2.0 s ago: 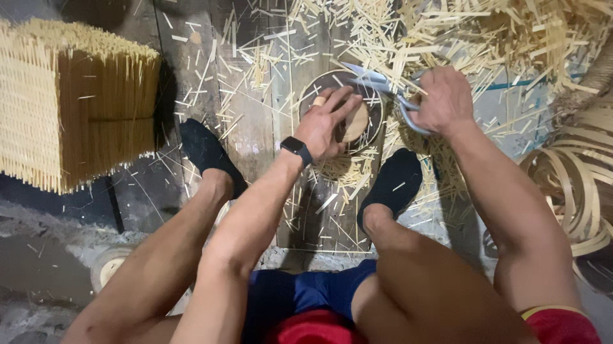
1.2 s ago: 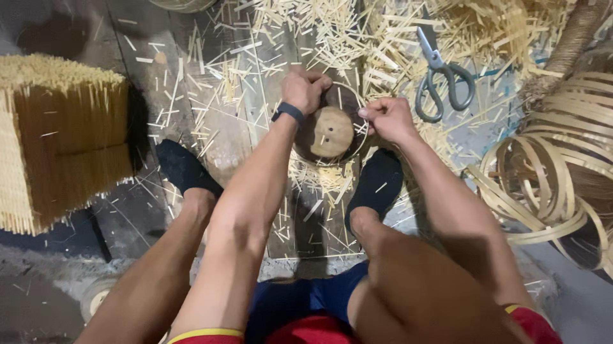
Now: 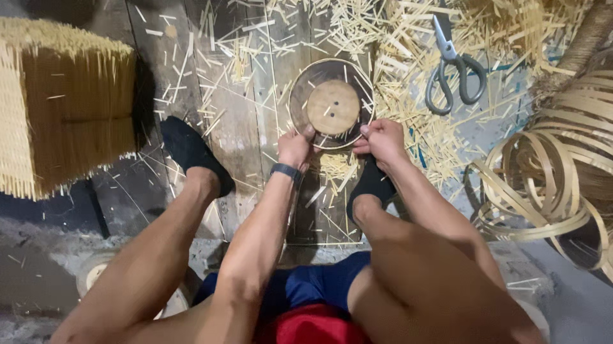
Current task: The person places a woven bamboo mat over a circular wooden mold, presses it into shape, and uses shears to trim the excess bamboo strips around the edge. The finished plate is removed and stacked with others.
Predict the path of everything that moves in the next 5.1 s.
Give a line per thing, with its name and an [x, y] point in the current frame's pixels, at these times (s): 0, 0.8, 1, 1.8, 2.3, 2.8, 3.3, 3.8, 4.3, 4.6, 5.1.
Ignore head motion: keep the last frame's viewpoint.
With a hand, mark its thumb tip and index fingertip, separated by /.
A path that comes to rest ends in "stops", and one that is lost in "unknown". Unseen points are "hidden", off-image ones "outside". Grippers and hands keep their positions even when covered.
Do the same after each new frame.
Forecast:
round wooden mold with knob: [331, 104] [348, 100] [359, 113] [408, 118] [405, 120] [371, 108] [321, 96] [329, 89] hidden hidden hidden
round woven bamboo plate: [331, 103] [342, 87] [324, 99] [319, 39] outside outside stops
square woven bamboo mat: [13, 119] [13, 119] [13, 119] [13, 119] [13, 119] [13, 119] [13, 119] outside [324, 99] [321, 102] [318, 81]
left hand: [313, 127]/[314, 125] [332, 96]/[331, 77] [294, 76]/[300, 88] [301, 98]/[313, 75] outside [291, 62]/[285, 59] [163, 75]/[140, 57] outside [309, 163]/[326, 146] [281, 112]/[263, 98] [273, 89]/[258, 79]
right hand: [363, 127]/[364, 130] [341, 128]/[363, 100] [373, 128]/[387, 93] [427, 135]/[422, 101] [423, 139]/[419, 102] [408, 105]/[382, 89] [361, 116]/[356, 120] [383, 112]/[375, 117] [395, 96]/[379, 90] [359, 107]/[363, 95] [430, 97]/[454, 81]

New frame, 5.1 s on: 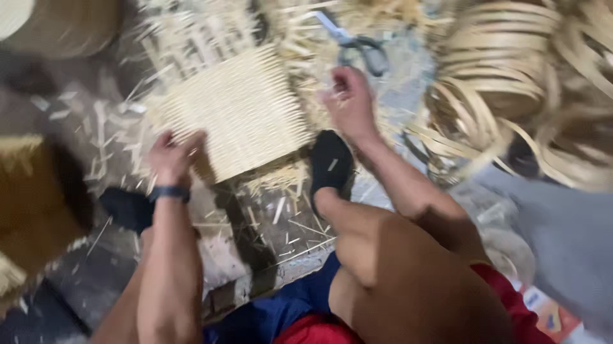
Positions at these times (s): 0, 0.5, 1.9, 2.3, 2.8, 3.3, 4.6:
square woven bamboo mat: [230, 113] [250, 121] [250, 121] [250, 121] [250, 121] [250, 121] [245, 106]
thin bamboo hoop: hidden hidden [261, 134] [253, 121] [257, 115] [264, 117] [257, 109]
left hand: [198, 133]/[184, 129] [146, 127]/[122, 124] [189, 106]/[196, 124] [199, 122]/[202, 123] [219, 129]/[212, 123] [225, 131]/[217, 126] [230, 67]/[232, 68]
right hand: [330, 93]/[343, 74] [565, 95]/[590, 82] [273, 64]/[312, 88] [289, 92]/[292, 87] [292, 96]/[291, 89] [297, 94]/[297, 89] [245, 71]/[241, 61]

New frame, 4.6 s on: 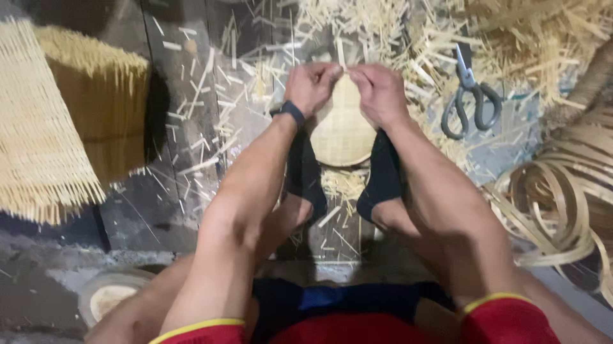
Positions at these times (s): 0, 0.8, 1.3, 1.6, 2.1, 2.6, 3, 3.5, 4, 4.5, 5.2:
large grey-handled shears: [468, 89] [468, 89] [468, 89] [468, 89] [468, 89] [474, 74] [451, 137] [436, 98] [421, 86] [428, 88] [425, 96]
round wooden mold with knob: [343, 162] [343, 162] [320, 170] [346, 120] [372, 95] [372, 84] [369, 88] [375, 96] [361, 91] [367, 98] [361, 100]
square woven bamboo mat: [343, 118] [345, 113] [328, 165] [357, 123] [397, 92] [405, 74] [395, 86] [406, 97] [388, 91] [395, 104] [389, 105]
thin bamboo hoop: [343, 118] [345, 111] [314, 136] [331, 100] [348, 93] [352, 85] [355, 86] [362, 93] [352, 90] [358, 96] [355, 99]
left hand: [336, 67]/[334, 67] [313, 86]/[308, 88] [320, 117]/[308, 94] [323, 131]/[340, 111] [375, 104]/[361, 51] [369, 107]/[375, 56] [375, 96]/[346, 54] [379, 112]/[367, 56] [356, 107]/[374, 62] [365, 128]/[378, 73] [372, 125]/[359, 76]
right hand: [351, 78]/[350, 66] [313, 71]/[341, 68] [383, 114]/[391, 85] [459, 138]/[467, 118] [424, 105]/[453, 87] [448, 99]/[463, 81] [422, 144]/[437, 133] [427, 112]/[452, 92] [425, 105]/[428, 88] [423, 99]/[437, 88] [419, 106]/[432, 93]

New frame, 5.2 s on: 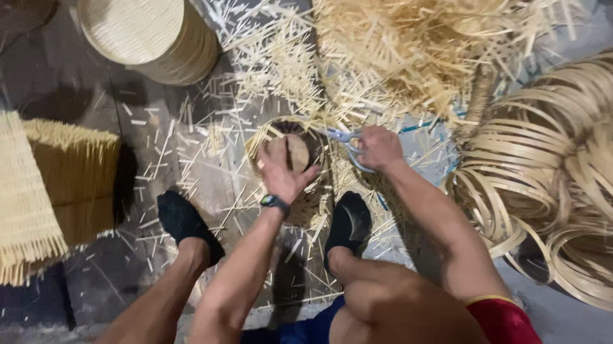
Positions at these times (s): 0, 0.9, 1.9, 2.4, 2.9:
large grey-handled shears: [347, 140] [335, 136] [356, 146] [389, 132] [392, 133]
round wooden mold with knob: [289, 153] [298, 157] [295, 160] [299, 164] [306, 167]
square woven bamboo mat: [287, 153] [298, 155] [296, 160] [299, 165] [305, 168]
thin bamboo hoop: [289, 153] [298, 157] [296, 160] [299, 165] [305, 168]
left hand: [310, 171]/[286, 135] [313, 173]/[282, 132] [313, 180]/[295, 135] [300, 143]/[282, 119] [305, 139]/[299, 127]
right hand: [350, 148]/[358, 136] [352, 146]/[361, 133] [356, 146]/[364, 133] [382, 141]/[402, 129] [331, 151]/[334, 152]

